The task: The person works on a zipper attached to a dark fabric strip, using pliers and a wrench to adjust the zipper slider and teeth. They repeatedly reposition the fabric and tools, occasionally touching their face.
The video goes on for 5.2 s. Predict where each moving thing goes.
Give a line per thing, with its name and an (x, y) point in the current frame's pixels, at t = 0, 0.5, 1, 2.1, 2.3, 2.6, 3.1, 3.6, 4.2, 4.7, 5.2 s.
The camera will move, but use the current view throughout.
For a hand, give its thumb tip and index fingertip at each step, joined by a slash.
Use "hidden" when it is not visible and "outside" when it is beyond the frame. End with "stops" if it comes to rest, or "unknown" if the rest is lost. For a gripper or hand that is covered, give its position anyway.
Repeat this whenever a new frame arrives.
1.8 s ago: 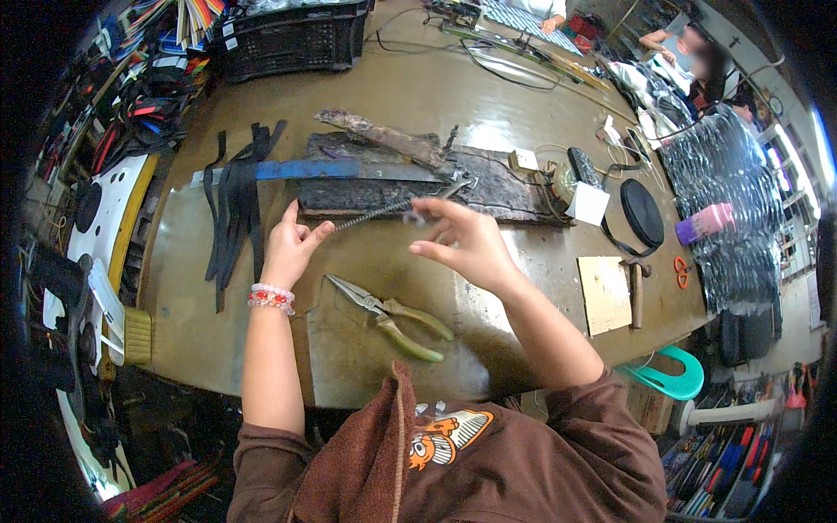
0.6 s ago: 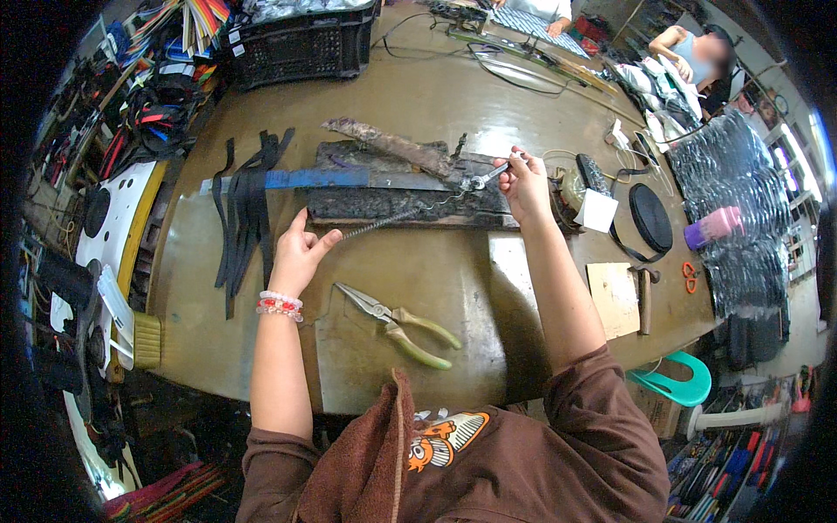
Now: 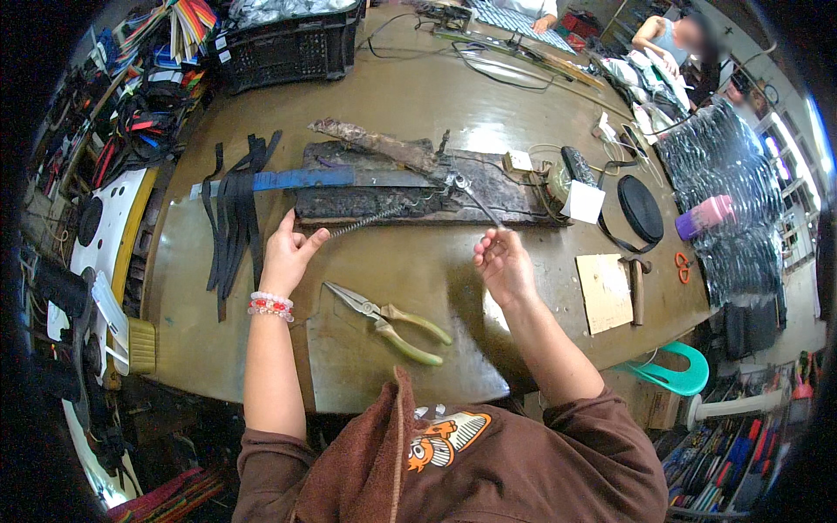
silver wrench: (480, 205) (474, 217) (474, 212) (486, 207) (484, 205) (482, 205) (479, 205) (446, 216) (395, 147) (477, 171) (459, 215)
right hand: (502, 229)/(489, 232) (497, 234)/(458, 230) (503, 230)/(479, 218) (523, 224)/(504, 211) (521, 223)/(501, 210) (516, 225)/(497, 211) (513, 226)/(495, 212) (444, 238)/(448, 223) (391, 158)/(407, 148) (499, 145)/(501, 148) (466, 233)/(462, 225)

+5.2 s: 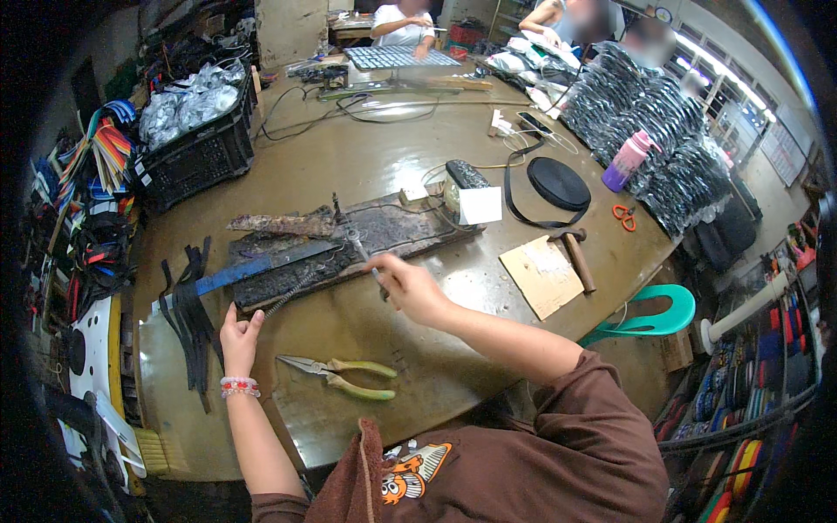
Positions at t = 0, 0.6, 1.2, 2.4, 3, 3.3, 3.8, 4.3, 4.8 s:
silver wrench: (368, 263) (295, 222) (377, 243) (371, 217) (346, 250) (363, 241) (386, 230) (361, 269) hidden
long coiled metal wire: (285, 298) (287, 299) (290, 297) (291, 306) (287, 315) (291, 315) (293, 311) (292, 306) (287, 313)
right hand: (378, 276)/(373, 270) (295, 237)/(305, 219) (393, 247)/(400, 240) (375, 191)/(385, 187) (318, 308)/(322, 291) (294, 195)/(295, 190) (406, 229)/(415, 215) (376, 319)/(363, 295) (304, 296)/(305, 283)

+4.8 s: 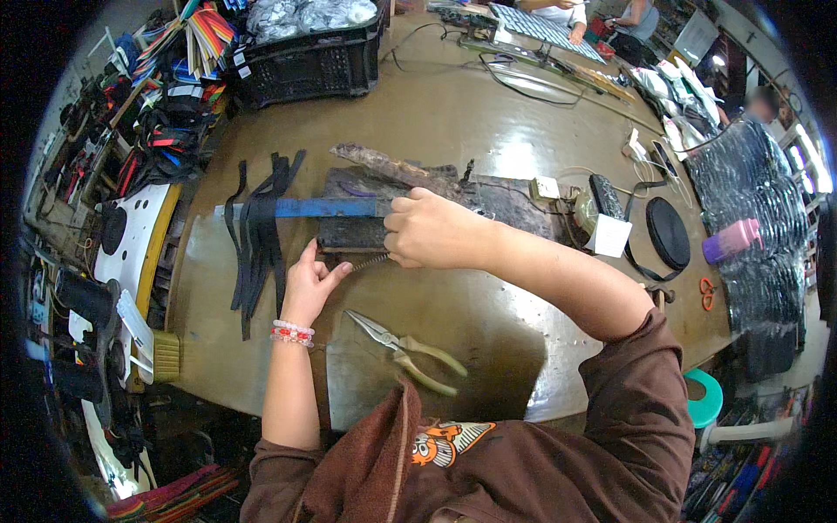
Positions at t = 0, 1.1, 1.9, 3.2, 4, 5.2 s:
silver wrench: hidden hidden hidden hidden (443, 202) (599, 295)
long coiled metal wire: (370, 261) (372, 249) (374, 247) (370, 248) (364, 248) (360, 313)
left hand: (345, 264)/(314, 241) (325, 233)/(326, 252) (328, 233)/(324, 250) (324, 232)/(318, 254) (322, 229)/(316, 253) (281, 295)/(282, 294)
right hand: (403, 259)/(408, 246) (381, 186)/(399, 192) (383, 172)/(402, 185) (390, 156)/(398, 167) (381, 160)/(393, 162) (588, 282)/(595, 283)

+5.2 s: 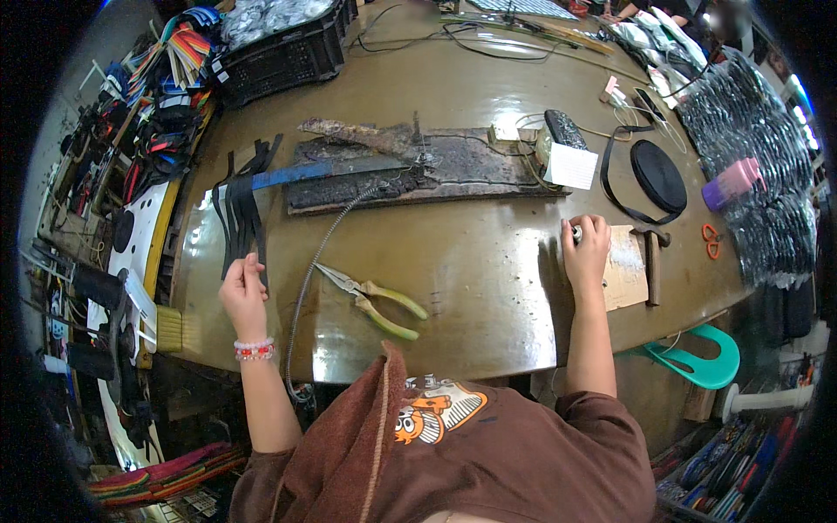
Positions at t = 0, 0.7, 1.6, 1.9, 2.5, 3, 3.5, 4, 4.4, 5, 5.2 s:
silver wrench: (577, 237) (587, 256) stops
green-handled needle-nose pliers: (364, 293) (375, 297) (469, 244) (461, 257) (471, 257) (453, 230) (441, 193) (435, 194) (439, 193) (434, 182) (432, 175)
left hand: (257, 254)/(260, 255) (272, 276)/(266, 265) (448, 282)/(442, 248) (452, 296)/(443, 263) (399, 187)/(395, 183) (398, 180)/(389, 179) (398, 176)/(388, 178) (397, 183)/(388, 184) (402, 184)/(393, 185) (398, 168)/(390, 168) (399, 162)/(386, 161)
right hand: (565, 224)/(574, 226) (388, 328)/(402, 307) (498, 292)/(457, 258) (500, 301)/(459, 280) (469, 278)/(464, 271) (467, 250)/(462, 258) (451, 201)/(442, 211) (437, 203)/(448, 220) (434, 191)/(443, 218) (428, 180)/(440, 208) (425, 171)/(433, 198)

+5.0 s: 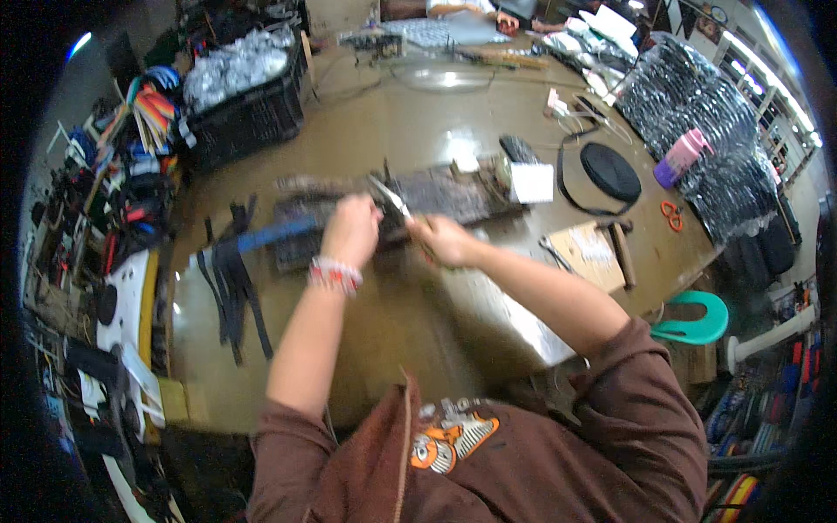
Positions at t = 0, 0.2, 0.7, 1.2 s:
left hand: (376, 213)/(368, 214) (376, 208)/(363, 209) (360, 224)/(350, 233) (357, 226)/(348, 235)

